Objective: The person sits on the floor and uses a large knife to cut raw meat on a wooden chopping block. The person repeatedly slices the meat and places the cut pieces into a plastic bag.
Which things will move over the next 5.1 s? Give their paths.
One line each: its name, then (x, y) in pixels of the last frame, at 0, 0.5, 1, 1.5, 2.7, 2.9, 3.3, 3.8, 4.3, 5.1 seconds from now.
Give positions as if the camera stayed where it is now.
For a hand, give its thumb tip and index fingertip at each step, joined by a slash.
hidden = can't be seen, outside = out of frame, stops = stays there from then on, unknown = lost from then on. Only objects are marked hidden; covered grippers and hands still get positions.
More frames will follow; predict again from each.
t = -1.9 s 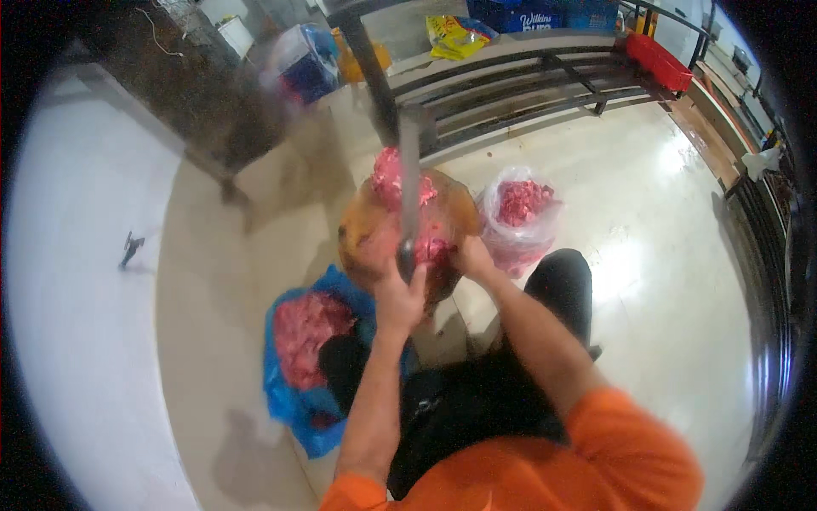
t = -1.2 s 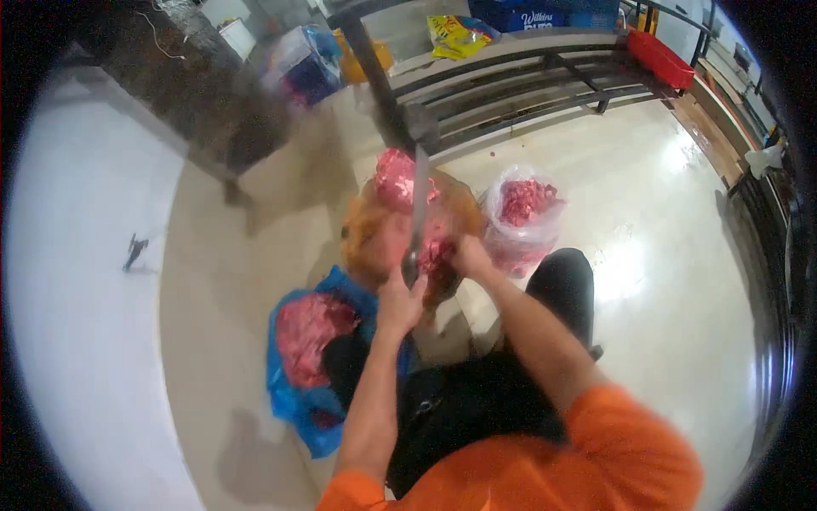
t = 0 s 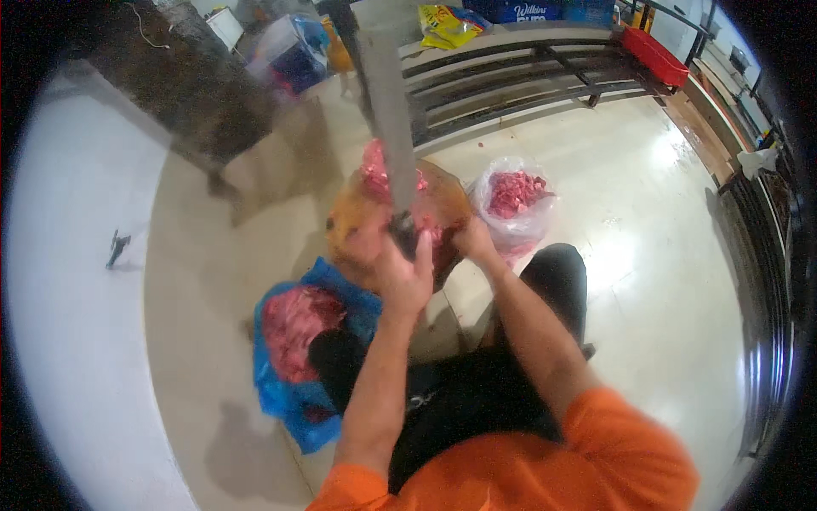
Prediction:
large cleaver: (393, 141) (435, 213) (429, 219) (363, 238) (396, 184) (367, 149) (406, 230) (407, 236) (386, 160) (398, 184)
small piece of raw meat: (434, 235) (448, 229) (442, 232) (410, 237) (428, 239) (430, 237) (424, 233) (422, 238) (427, 246) (423, 239)
left hand: (432, 238)/(402, 220) (433, 266)/(413, 253) (431, 275)/(414, 267) (391, 298)/(383, 298) (413, 269)/(392, 257) (409, 259)/(385, 242) (408, 283)/(390, 273) (408, 282)/(394, 277) (405, 261)/(389, 250) (411, 264)/(395, 254)
right hand: (457, 232)/(456, 224) (445, 234)/(444, 226) (446, 233)/(444, 222) (427, 243)/(429, 224) (439, 247)/(439, 239) (437, 250)/(437, 242) (426, 247)/(427, 244) (425, 249)/(424, 243) (430, 249)/(433, 241) (434, 246)/(436, 237)

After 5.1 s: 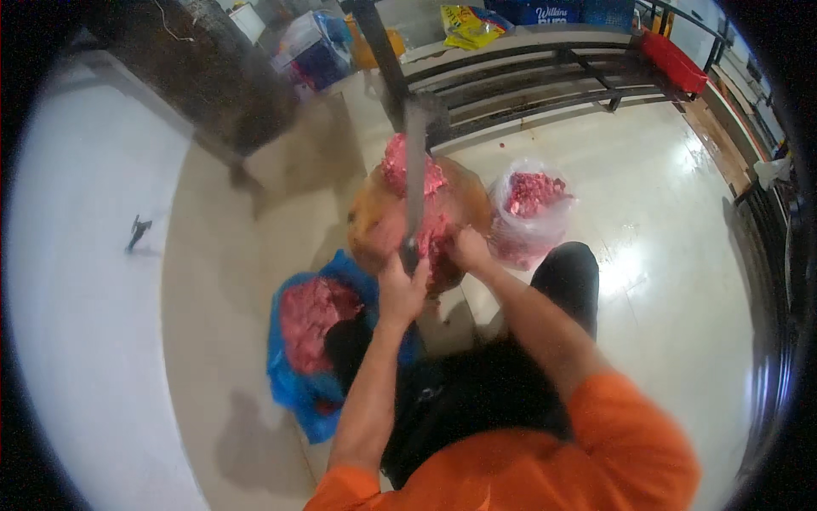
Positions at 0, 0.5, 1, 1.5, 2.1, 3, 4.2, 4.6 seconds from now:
large cleaver: (415, 181) (429, 224) (371, 227) (430, 265) (506, 175) (416, 241) stops
clear plastic bag of chopped meat: (531, 212) (531, 212) (531, 212) (531, 212) (531, 212) (531, 212) (528, 215) (547, 195)
left hand: (425, 260)/(410, 250) (427, 278)/(412, 271) (395, 288)/(390, 287) (453, 310)/(449, 308) (517, 222)/(512, 226) (420, 305)/(414, 297) (507, 227)/(500, 226) (507, 177)/(509, 175)
right hand: (448, 245)/(451, 235) (445, 242)/(447, 227) (438, 219)/(442, 210) (424, 236)/(435, 218) (514, 159)/(520, 162) (562, 235)/(562, 238) (570, 211)/(566, 212) (600, 167)/(597, 166)

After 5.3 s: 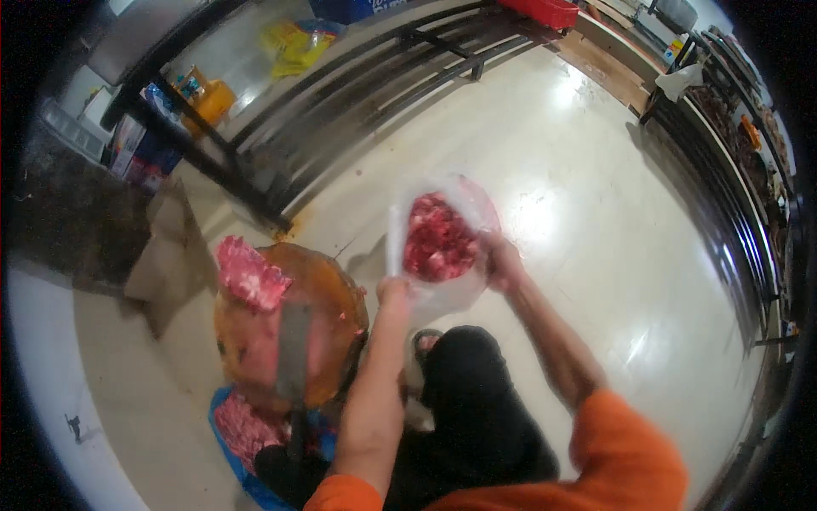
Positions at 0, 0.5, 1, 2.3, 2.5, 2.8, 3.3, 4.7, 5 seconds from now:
large cleaver: (292, 364) (292, 364) (292, 364) (292, 364) (298, 353) (304, 354) (291, 391) hidden (268, 317)
clear plastic bag of chopped meat: (442, 240) (464, 230) (476, 245) (454, 263) (461, 259) (448, 284) stops
large chunk of raw meat: (251, 273) (251, 273) (251, 273) (251, 273) (251, 273) (251, 273) (240, 272) (267, 334) (281, 314)
left hand: (402, 287)/(405, 282) (424, 255)/(425, 254) (430, 274)/(422, 267) (316, 424)/(293, 409) (318, 425)/(294, 409) (321, 422)/(301, 405) (334, 439)/(328, 430) (118, 478)/(92, 443) (300, 376)/(279, 371)
right hand: (488, 222)/(484, 225) (519, 191)/(521, 195) (545, 219)/(545, 213) (476, 262)/(476, 247) (488, 235)/(492, 229) (457, 200)/(463, 195) (256, 291)/(249, 243) (264, 308)/(266, 274) (281, 304)/(285, 277)

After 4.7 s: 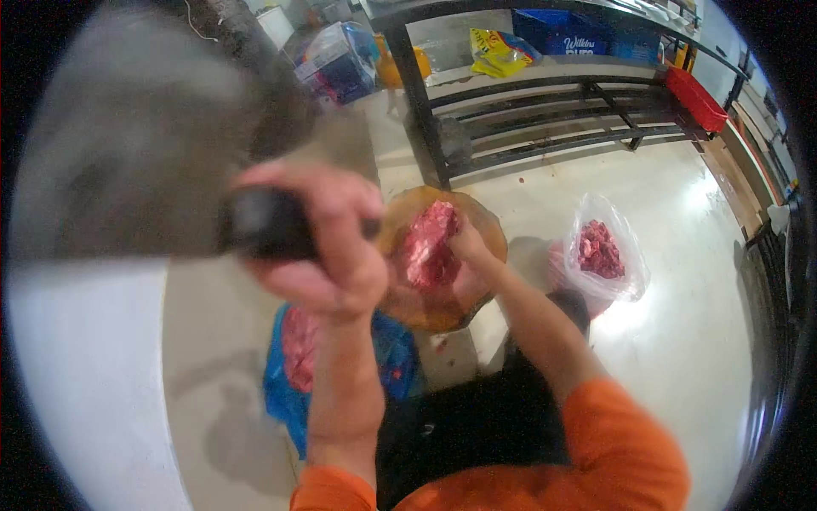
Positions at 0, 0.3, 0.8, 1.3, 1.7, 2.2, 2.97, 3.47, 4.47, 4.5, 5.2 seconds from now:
large cleaver: (147, 179) (428, 239) (188, 125) (415, 231) (393, 259) (413, 263) (401, 269) (432, 244) (433, 240) (431, 240) (418, 261)
large chunk of raw meat: (431, 245) (443, 241) (423, 252) (436, 242) (428, 250) (437, 245) (437, 241) (459, 242) (442, 246) (440, 246) (430, 254)
left hand: (353, 205)/(324, 173) (431, 295)/(411, 284) (368, 183)/(356, 182) (419, 283)/(400, 276) (414, 288)/(395, 289) (422, 313)/(411, 309) (416, 320)/(407, 315) (437, 309)/(418, 301) (435, 289)/(419, 283) (434, 289)/(418, 283) (431, 304)/(415, 299)
right hand: (439, 226)/(447, 205) (443, 235)/(452, 218) (432, 239)/(439, 215) (439, 226)/(449, 207) (436, 233)/(446, 214) (426, 245)/(459, 204) (446, 227)/(449, 194) (454, 226)/(456, 213) (444, 245)/(442, 226) (443, 245)/(443, 227) (440, 251)/(442, 233)

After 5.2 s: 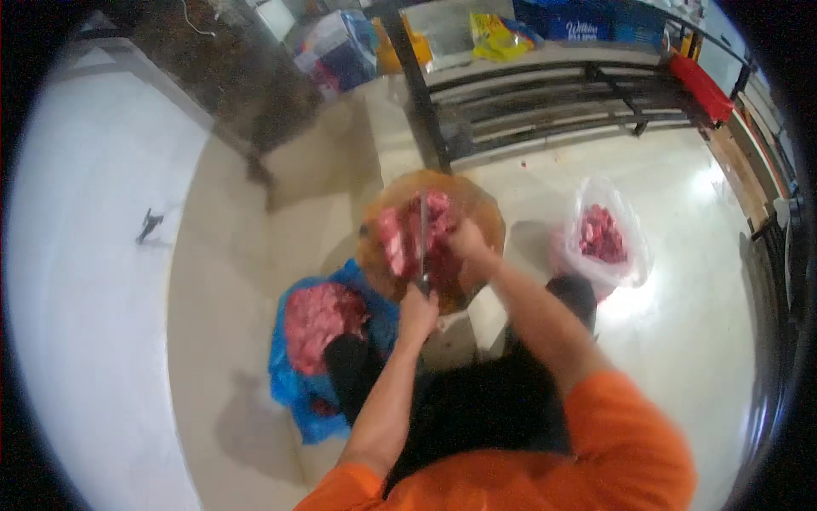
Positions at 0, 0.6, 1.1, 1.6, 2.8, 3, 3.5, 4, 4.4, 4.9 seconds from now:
large cleaver: (424, 240) (334, 159) (407, 184) (432, 269) (446, 246) (440, 174) (461, 221) (453, 237) (458, 196) (425, 134)
left hand: (437, 284)/(421, 279) (422, 248)/(399, 238) (434, 279)/(422, 272) (444, 324)/(435, 323) (449, 289)/(432, 284) (455, 255)/(434, 246) (456, 281)/(438, 272) (456, 291)/(442, 278) (461, 273)/(441, 262) (470, 242)/(444, 225)
right hand: (448, 232)/(450, 214) (449, 228)/(451, 215) (461, 225)/(465, 225) (445, 232)/(455, 218) (480, 249)/(490, 238) (484, 249)/(495, 246) (485, 246)/(497, 240) (489, 246)/(503, 234) (482, 248)/(493, 240) (479, 248)/(487, 246)

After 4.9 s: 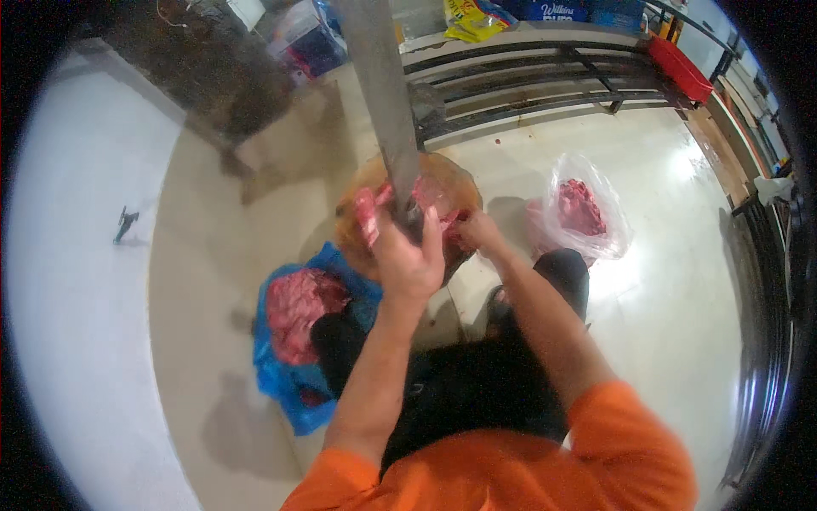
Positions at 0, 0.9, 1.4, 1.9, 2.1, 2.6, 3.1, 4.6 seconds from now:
large cleaver: (389, 109) (442, 217) (451, 147) (439, 214) (436, 228) (431, 133) (435, 213) (435, 234)
left hand: (440, 213)/(413, 199) (441, 268)/(424, 262) (445, 229)/(425, 216) (435, 271)/(419, 265) (437, 278)/(420, 271) (442, 220)/(418, 206) (435, 268)/(418, 257) (438, 288)/(428, 282)
right hand: (450, 224)/(458, 222) (456, 216)/(459, 216) (463, 221)/(455, 214) (456, 236)/(448, 217) (462, 236)/(452, 220) (463, 237)/(463, 225) (457, 224)/(464, 219) (461, 214)/(464, 209)

